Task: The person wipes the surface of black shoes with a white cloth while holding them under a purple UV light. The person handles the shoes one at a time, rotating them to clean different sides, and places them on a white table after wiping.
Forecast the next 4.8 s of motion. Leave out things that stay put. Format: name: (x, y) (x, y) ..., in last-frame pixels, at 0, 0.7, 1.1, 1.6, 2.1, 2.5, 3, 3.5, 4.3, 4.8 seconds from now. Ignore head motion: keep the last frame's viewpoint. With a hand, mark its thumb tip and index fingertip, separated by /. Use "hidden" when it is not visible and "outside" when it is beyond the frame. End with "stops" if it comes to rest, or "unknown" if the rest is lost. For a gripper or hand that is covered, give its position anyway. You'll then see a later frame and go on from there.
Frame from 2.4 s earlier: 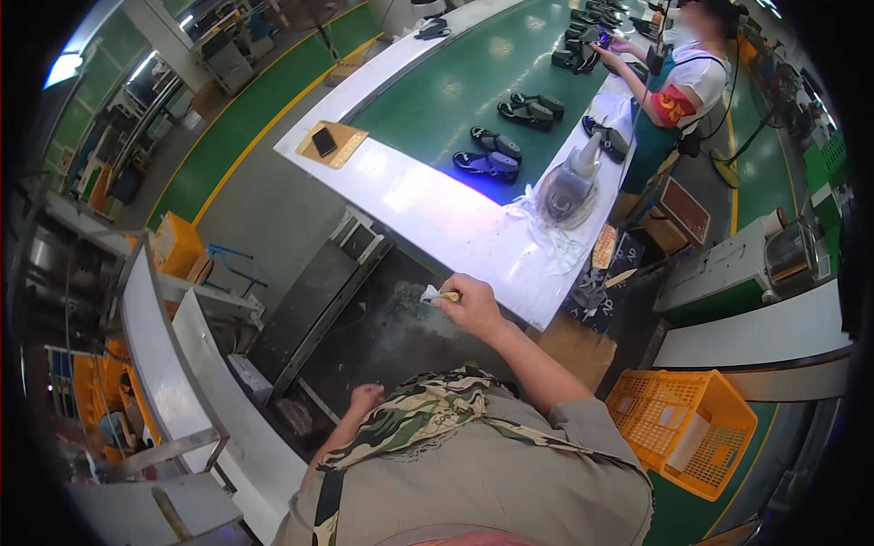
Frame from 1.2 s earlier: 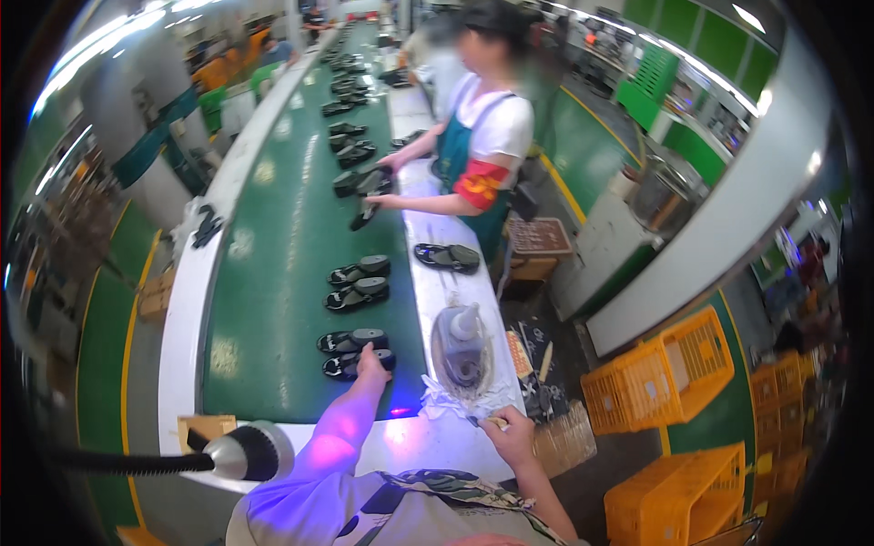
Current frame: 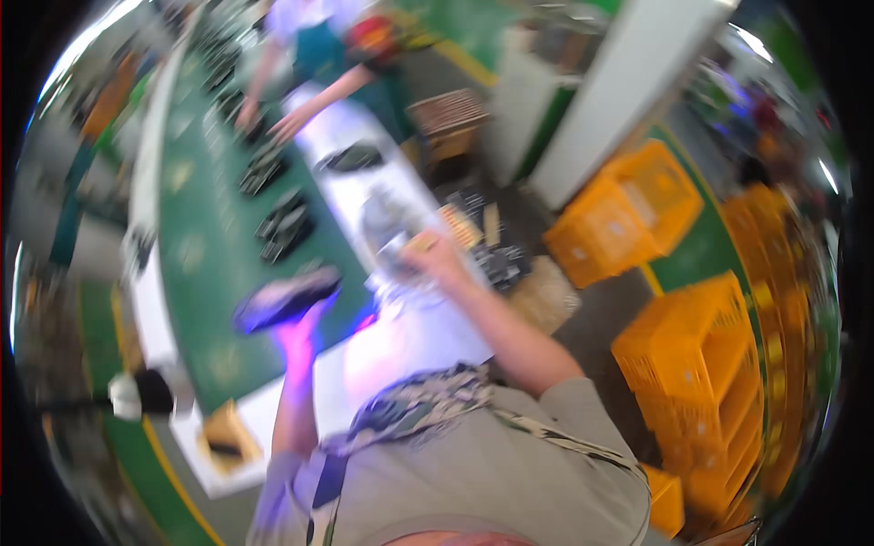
wooden-handled brush wrapped with white cloth: (400, 251) (312, 298) (310, 336) (298, 328) (296, 364) (309, 400) (323, 428) (305, 427) (304, 434) (323, 424)
glossy black shoe: (288, 300) (258, 465) (278, 481) (285, 453) (289, 504) outside outside outside hidden hidden
left hand: (324, 304)/(310, 283) (313, 371)/(291, 357) (315, 377)/(289, 361) (350, 395)/(326, 376) (355, 421)/(339, 395) (337, 446)/(320, 408) (307, 468)/(296, 445) (303, 490)/(285, 473) outside unknown
right hand: (401, 252)/(410, 251) (312, 300)/(315, 289) (315, 336)/(313, 326) (302, 329)/(303, 319) (301, 363)/(300, 351) (312, 398)/(310, 388) (325, 423)/(319, 414) (304, 428)/(302, 416) (296, 430)/(294, 423) (315, 421)/(313, 414)

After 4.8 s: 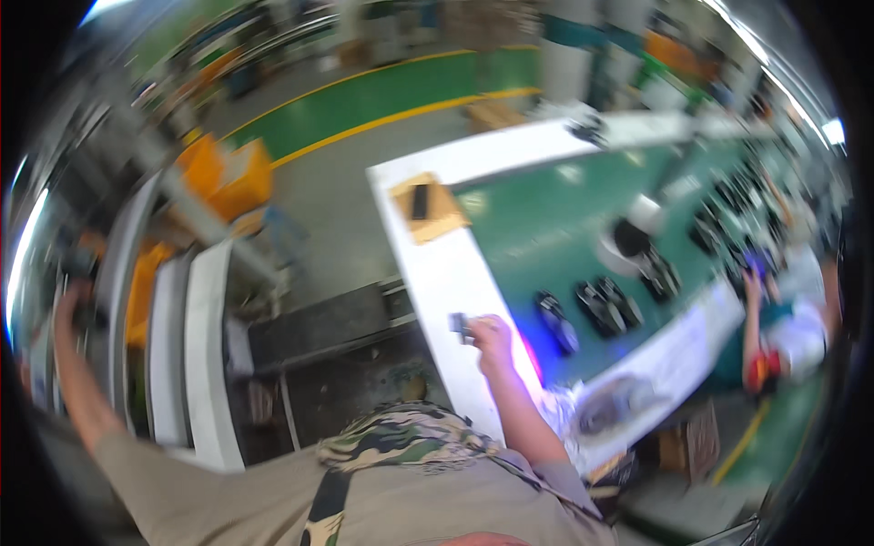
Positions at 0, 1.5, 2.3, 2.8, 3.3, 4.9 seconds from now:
wooden-handled brush wrapped with white cloth: (466, 329) (556, 416) (557, 413) (606, 296) (594, 303) hidden
glossy black shoe: (556, 322) (551, 333) (562, 327) hidden hidden (628, 323)
left hand: (88, 263)/(84, 259) (559, 336)/(548, 350) (567, 329)/(552, 346) (576, 361)/(612, 372) (571, 372)/(584, 379) (400, 22)/outside
right hand: (472, 322)/(476, 321) (568, 422)/(563, 425) (568, 418)/(567, 423) (612, 293)/(604, 301) (590, 308)/(586, 313) unknown

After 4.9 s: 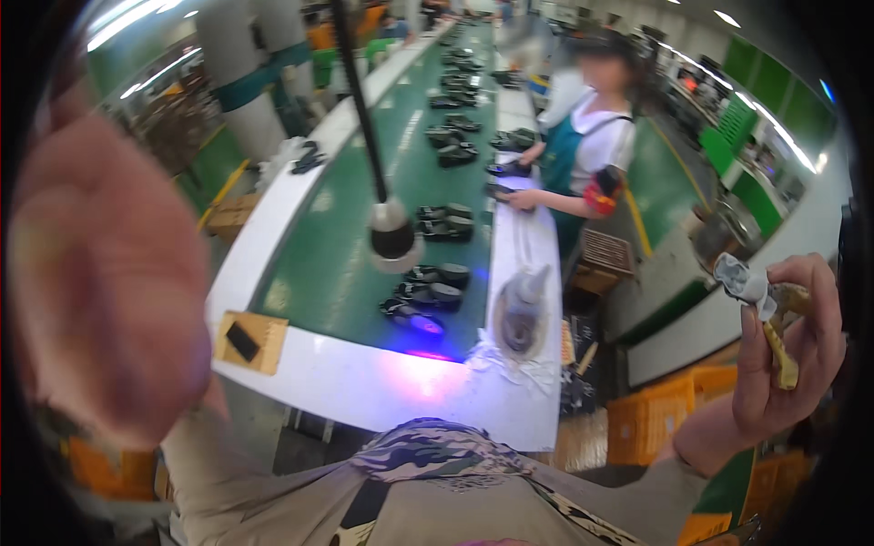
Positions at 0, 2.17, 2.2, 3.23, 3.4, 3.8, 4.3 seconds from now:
wooden-handled brush wrapped with white cloth: (759, 303) (575, 361) (575, 361) (514, 314) (499, 304) (472, 286) (466, 304)
glossy black shoe: (412, 317) (396, 325) (396, 322) (400, 317) (398, 314) (416, 354) (427, 356)
right hand: (761, 314)/(815, 257) (568, 365)/(580, 361) (569, 365)/(581, 361) (511, 312)/(519, 313) (496, 298)/(505, 296) (472, 290)/(480, 284) (467, 306)/(475, 299)

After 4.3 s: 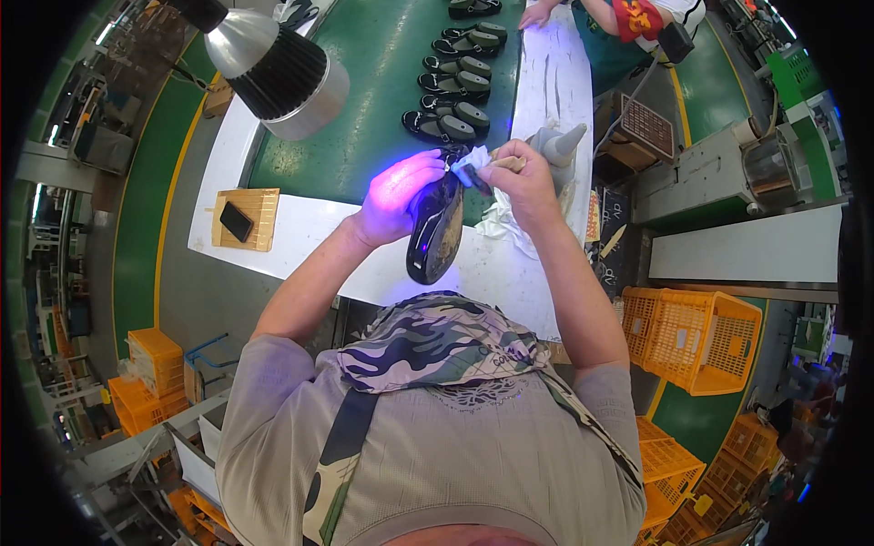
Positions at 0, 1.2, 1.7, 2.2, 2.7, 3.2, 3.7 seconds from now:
wooden-handled brush wrapped with white cloth: (483, 167) (479, 145) (464, 182) (468, 222) (482, 217) (476, 219) (455, 208)
glossy black shoe: (436, 222) (427, 220) (419, 219) (417, 217) (414, 226) (393, 228) (350, 231)
left hand: (437, 196)/(441, 173) (423, 255)/(445, 205) (422, 224)/(438, 197) (413, 211)/(426, 191) (389, 221)/(408, 207) (400, 241)/(379, 207) (363, 244)/(341, 214)
right hand: (484, 170)/(496, 162) (480, 151)/(496, 146) (463, 189)/(478, 183) (472, 229)/(485, 219) (483, 222)/(492, 211) (474, 219)/(483, 214) (458, 205)/(469, 204)

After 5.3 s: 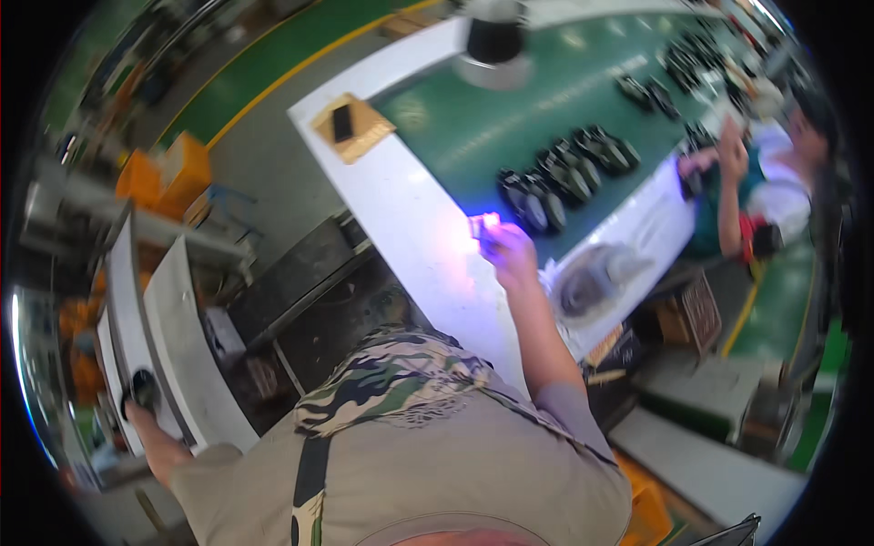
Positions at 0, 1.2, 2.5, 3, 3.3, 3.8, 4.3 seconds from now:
wooden-handled brush wrapped with white cloth: (485, 228) (548, 360) (559, 326) (559, 322) (566, 312) (578, 272) (560, 261)
glossy black shoe: (522, 202) (517, 198) (543, 181) (522, 175) (516, 178) (485, 166) (464, 132)
left hand: (135, 394)/(126, 392) (520, 195)/(512, 212) (531, 186)/(530, 192) (501, 183)/(513, 198) (495, 196)/(513, 202) (490, 173)/(506, 186) (475, 186)/(491, 169)
right hand: (493, 228)/(493, 229) (558, 368)/(553, 373) (570, 327)/(571, 332) (572, 320)/(572, 326) (573, 315)/(573, 319) (582, 272)/(580, 276) (563, 261)/(569, 268)

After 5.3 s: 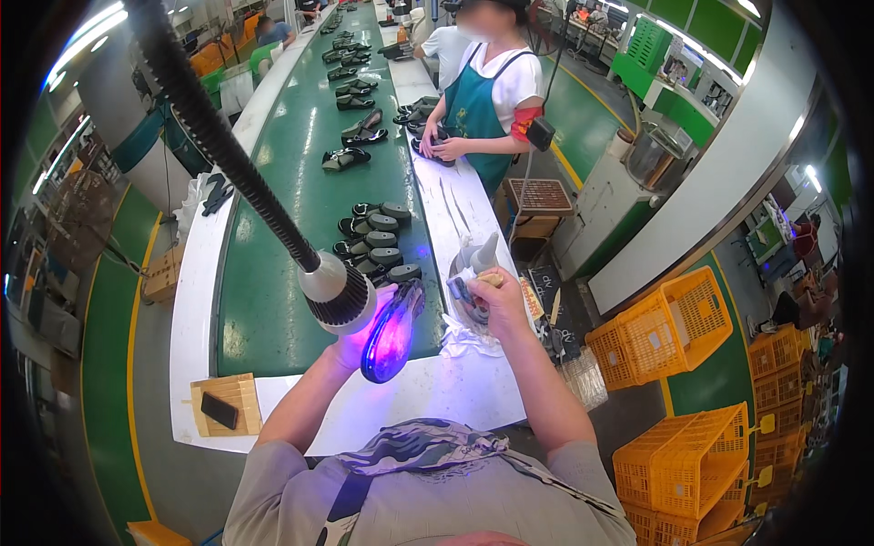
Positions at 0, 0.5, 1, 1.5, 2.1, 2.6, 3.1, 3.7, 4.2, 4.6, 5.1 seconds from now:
wooden-handled brush wrapped with white cloth: (472, 281) (455, 277) (449, 271) (445, 286) (444, 294) (443, 295) (455, 292) (477, 300) (474, 284) (414, 284) (370, 329)
glossy black shoe: (392, 330) (400, 341) (407, 336) (410, 336) (412, 333) (411, 337) (431, 340) (442, 334) (436, 340) (400, 363) (357, 369)
left hand: (391, 316)/(403, 291) (401, 331)/(400, 303) (408, 336)/(407, 303) (412, 328)/(411, 300) (412, 325)/(407, 299) (413, 327)/(409, 303) (428, 327)/(424, 302) (428, 336)/(429, 301) (437, 371)/(429, 336) (412, 382)/(408, 344) (352, 360)/(360, 348)
right hand: (471, 283)/(481, 281) (453, 276)/(463, 271) (447, 269)/(457, 268) (445, 287)/(454, 282) (442, 296)/(453, 290) (442, 299)/(454, 293) (455, 294)/(464, 289) (474, 300)/(486, 294) (471, 289)/(484, 284) (414, 287)/(423, 280) (373, 330)/(380, 321)

